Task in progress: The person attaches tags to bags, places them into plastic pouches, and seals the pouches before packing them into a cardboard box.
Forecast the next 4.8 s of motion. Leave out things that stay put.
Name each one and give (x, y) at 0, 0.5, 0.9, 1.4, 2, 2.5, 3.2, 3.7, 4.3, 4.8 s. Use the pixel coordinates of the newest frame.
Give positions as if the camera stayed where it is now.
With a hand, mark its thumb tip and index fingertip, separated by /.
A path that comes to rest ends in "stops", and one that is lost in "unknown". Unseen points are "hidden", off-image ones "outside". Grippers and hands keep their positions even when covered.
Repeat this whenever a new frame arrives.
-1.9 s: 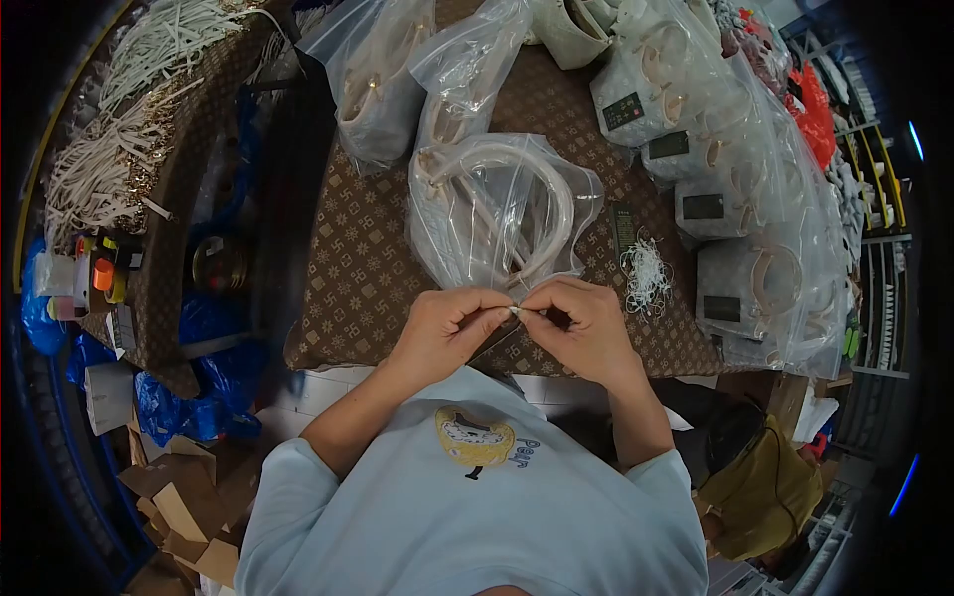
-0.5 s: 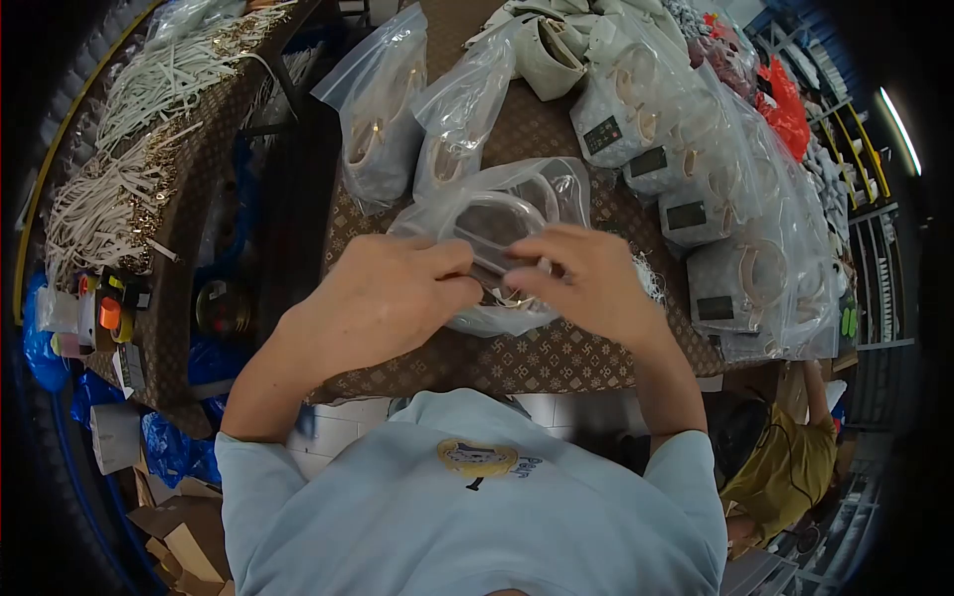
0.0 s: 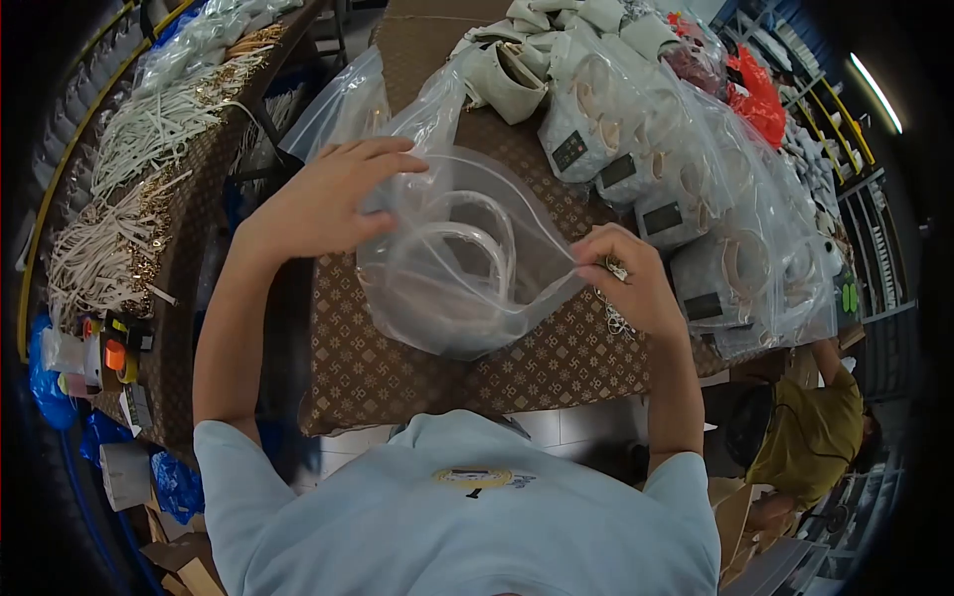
cream handbag in clear zip pouch: (459, 268) (463, 283) (475, 278) (445, 263) (465, 289) (466, 274) (564, 142) (550, 126) stops
cream handbag in clear zip pouch: (425, 127) (425, 127) (425, 127) (425, 127) (425, 127) (425, 127) (451, 128) (462, 122) (464, 272) (460, 296)
dark green hang tag: (465, 313) (482, 343) (486, 342) (494, 345) (490, 343) (522, 255) (545, 189) (526, 159) stops
left hand: (385, 205)/(419, 160) (333, 216)/(333, 205) (456, 225)/(459, 185) (591, 259)/(588, 253) (339, 226)/(334, 219) (284, 241)/(274, 211) (462, 95)/(433, 75) (440, 99)/(434, 100) (427, 220)/(442, 208) (440, 232)/(447, 259)
right hand: (579, 277)/(584, 263) (597, 262)/(601, 260) (596, 258)/(600, 255) (602, 259)/(608, 254) (610, 268)/(617, 264) (556, 330)/(588, 235) (572, 176)/(587, 175) (567, 152)/(601, 110) (481, 220)/(489, 211) (455, 267)/(471, 249)

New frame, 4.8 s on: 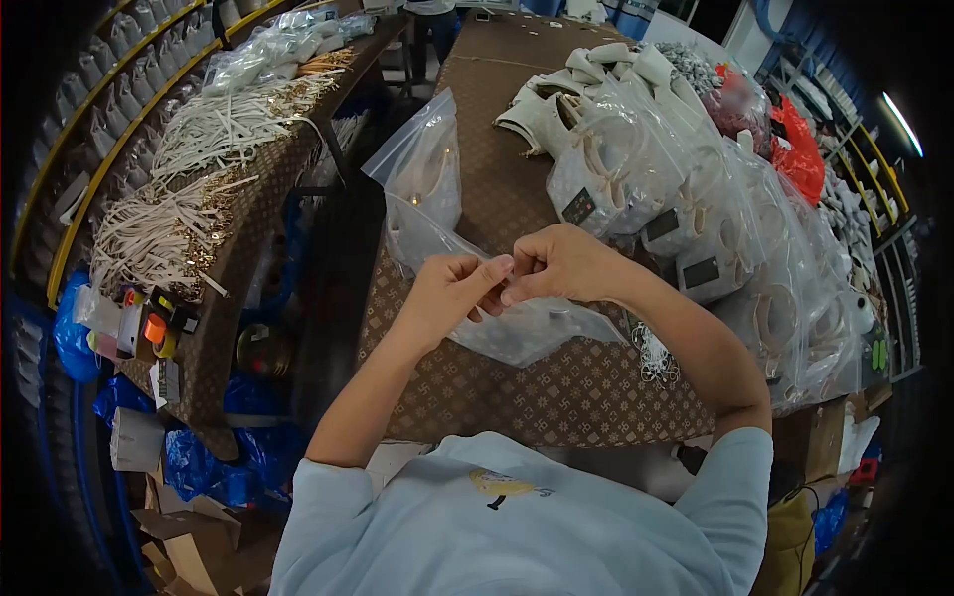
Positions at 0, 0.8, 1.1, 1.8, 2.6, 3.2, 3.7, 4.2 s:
cream handbag in clear zip pouch: (514, 320) (497, 301) (496, 299) (524, 268) (490, 300) (504, 319) (493, 316) (484, 320)
left hand: (503, 264)/(505, 288) (478, 353)/(475, 359) (472, 343)/(462, 345) (508, 306)/(501, 300) (489, 349)/(492, 362) (541, 336)/(539, 334) (539, 345)/(530, 333) (589, 432)/(586, 417)
right hand: (512, 296)/(526, 283) (541, 232)/(551, 216) (522, 308)/(517, 289) (533, 329)/(532, 304) (525, 337)/(524, 326) (589, 371)/(593, 355) (641, 336)/(652, 331) (632, 303)/(654, 300)

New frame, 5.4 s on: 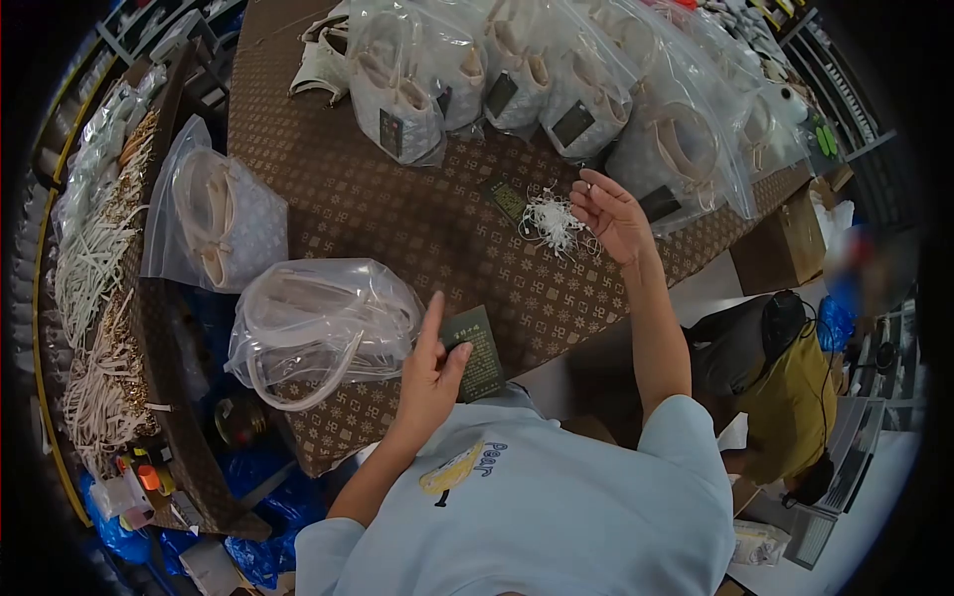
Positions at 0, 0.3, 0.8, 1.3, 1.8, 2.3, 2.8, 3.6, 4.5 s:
cream handbag in clear zip pouch: (325, 328) (325, 328) (325, 328) (325, 328) (325, 328) (325, 328) (307, 322) (295, 329) (242, 364)
dark green hang tag: (473, 352) (468, 356) (465, 345) (450, 359) (434, 399) hidden hidden hidden hidden
white string tag fastener: (586, 189) (586, 161) (575, 183) (451, 323) (464, 368) (409, 390) hidden hidden (376, 365)
left hand: (465, 346)/(444, 301) (463, 351)/(448, 307) (457, 343)/(428, 300) (452, 362)/(432, 317) (432, 382)/(431, 340) (396, 391)/(391, 382) (335, 362)/(324, 340) (337, 342)/(335, 336) (397, 365)/(409, 371)
right hand: (598, 184)/(583, 172) (595, 155)/(590, 144) (597, 160)/(592, 163) (456, 330)/(463, 320) (452, 350)/(454, 345) (408, 404)/(404, 380) (357, 331)/(355, 319) (366, 381)/(338, 366) (345, 355)/(342, 346)

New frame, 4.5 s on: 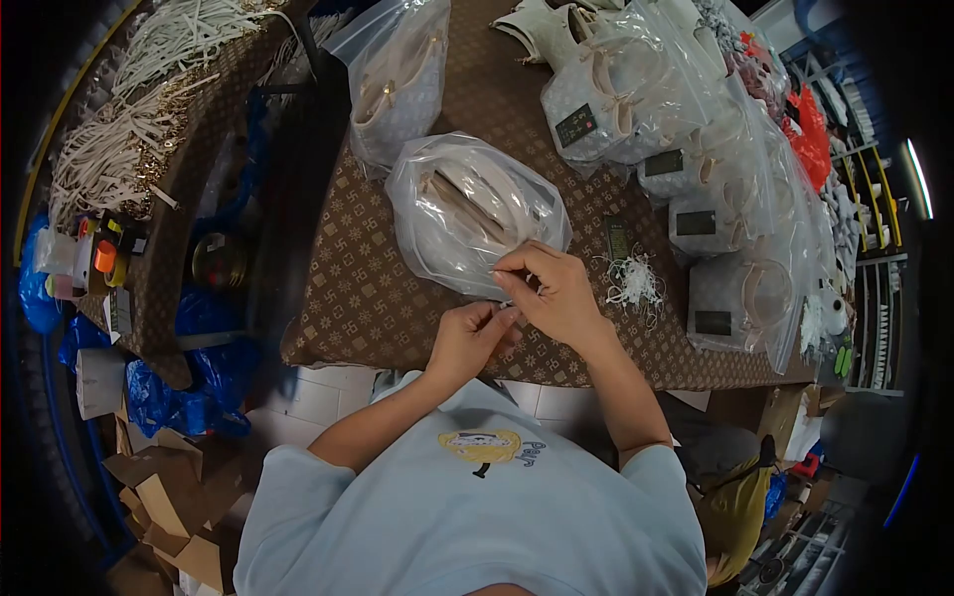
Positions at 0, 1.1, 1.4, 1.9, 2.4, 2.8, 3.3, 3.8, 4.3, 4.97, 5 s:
cream handbag in clear zip pouch: (477, 212) (477, 212) (477, 212) (478, 227) (466, 210) (490, 196) (528, 207) (528, 209) (485, 206) (467, 221) (465, 223)
dark green hang tag: hidden hidden hidden (468, 289) (483, 273) (544, 225) (506, 282) (523, 279) hidden hidden hidden
white string tag fastener: (505, 304) (485, 303) (479, 305) (513, 273) hidden hidden hidden hidden hidden hidden hidden
left hand: (514, 315)/(512, 326) (484, 319)/(482, 311) (482, 322)/(481, 313) (442, 265)/(454, 233) (429, 310)/(430, 299) (459, 248)/(451, 231) (389, 112)/(407, 92) (361, 171)/(366, 147) (375, 186)/(381, 170) (342, 215)/(332, 195) (338, 208)/(328, 189)
right hand: (501, 277)/(503, 268) (508, 318)/(502, 306) (519, 332)/(491, 308) (508, 283)/(507, 267) (522, 274)/(521, 263) (570, 280)/(563, 254) (625, 250)/(627, 233) (652, 222)/(649, 222) (659, 216)/(655, 218) stops

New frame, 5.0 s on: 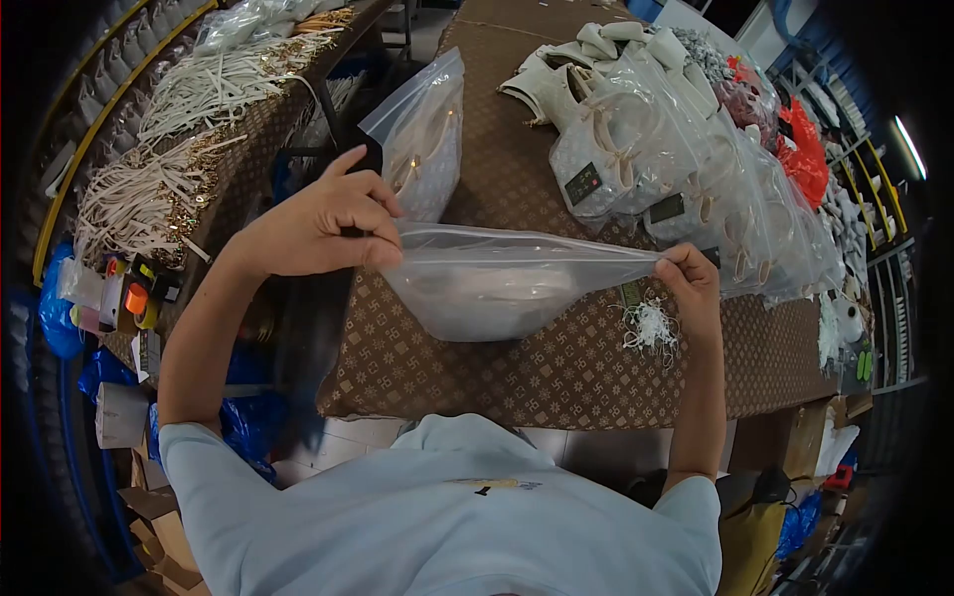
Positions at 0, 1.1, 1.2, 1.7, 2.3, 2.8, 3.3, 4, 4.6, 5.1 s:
cream handbag in clear zip pouch: (496, 286) (498, 267) (493, 266) (502, 283) (494, 284) (737, 353) (771, 324) stops
cream handbag in clear zip pouch: (420, 142) (420, 142) (420, 142) (420, 142) (420, 142) (420, 142) (422, 154) (525, 287) (554, 303) (547, 338)
dark green hang tag: hidden hidden hidden hidden (547, 314) (717, 398) (743, 340) stops
left hand: (391, 274)/(379, 259) (642, 276)/(642, 265) (640, 276)/(638, 265) (404, 225)/(396, 219) (389, 241)/(373, 187) (417, 184)/(414, 158) (398, 98)/(366, 65) (573, 192)/(560, 175) (626, 279)/(615, 262) (661, 338)/(648, 327)
right hand: (660, 259)/(660, 262) (653, 282)/(662, 279) (651, 284)/(660, 281) (653, 278)/(663, 278) (556, 317)/(578, 245) (755, 380)/(765, 374) (765, 342)/(780, 351) (578, 304)/(592, 286) (642, 279)/(636, 276) (603, 266)/(608, 251)

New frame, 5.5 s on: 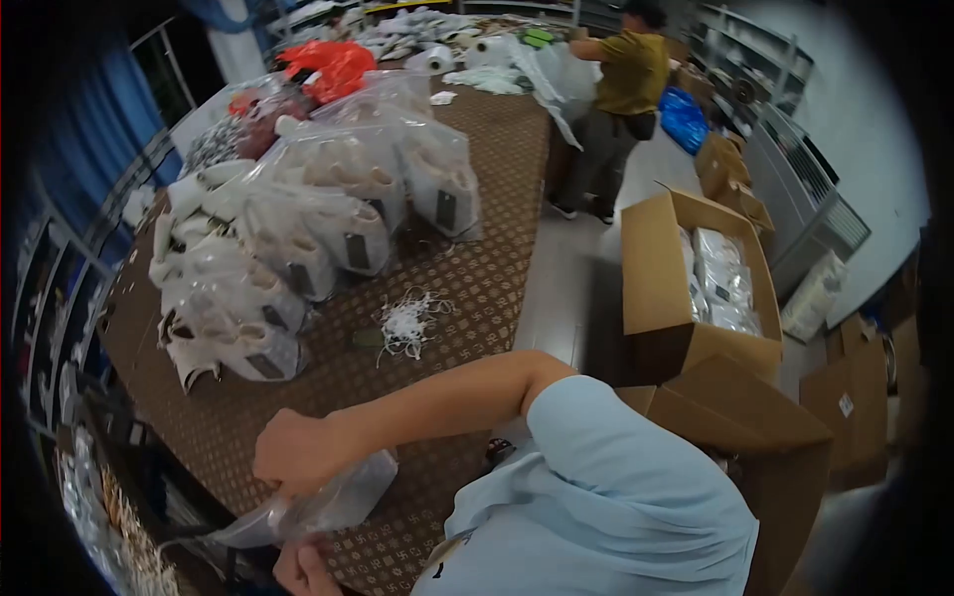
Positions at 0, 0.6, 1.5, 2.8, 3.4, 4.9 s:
dark green hang tag: (367, 338) (367, 338) (367, 338) (367, 338) (367, 338) (432, 459)
left hand: (303, 517)/(310, 511) (293, 512)/(312, 498) (307, 505)/(314, 497) (311, 506)/(306, 506) (340, 464)/(336, 462) (391, 453)/(403, 463)
right hand: (307, 500)/(301, 482) (299, 494)/(299, 482) (295, 490)/(287, 483) (297, 504)/(283, 484) (420, 330)/(416, 323) (379, 369)/(375, 362)

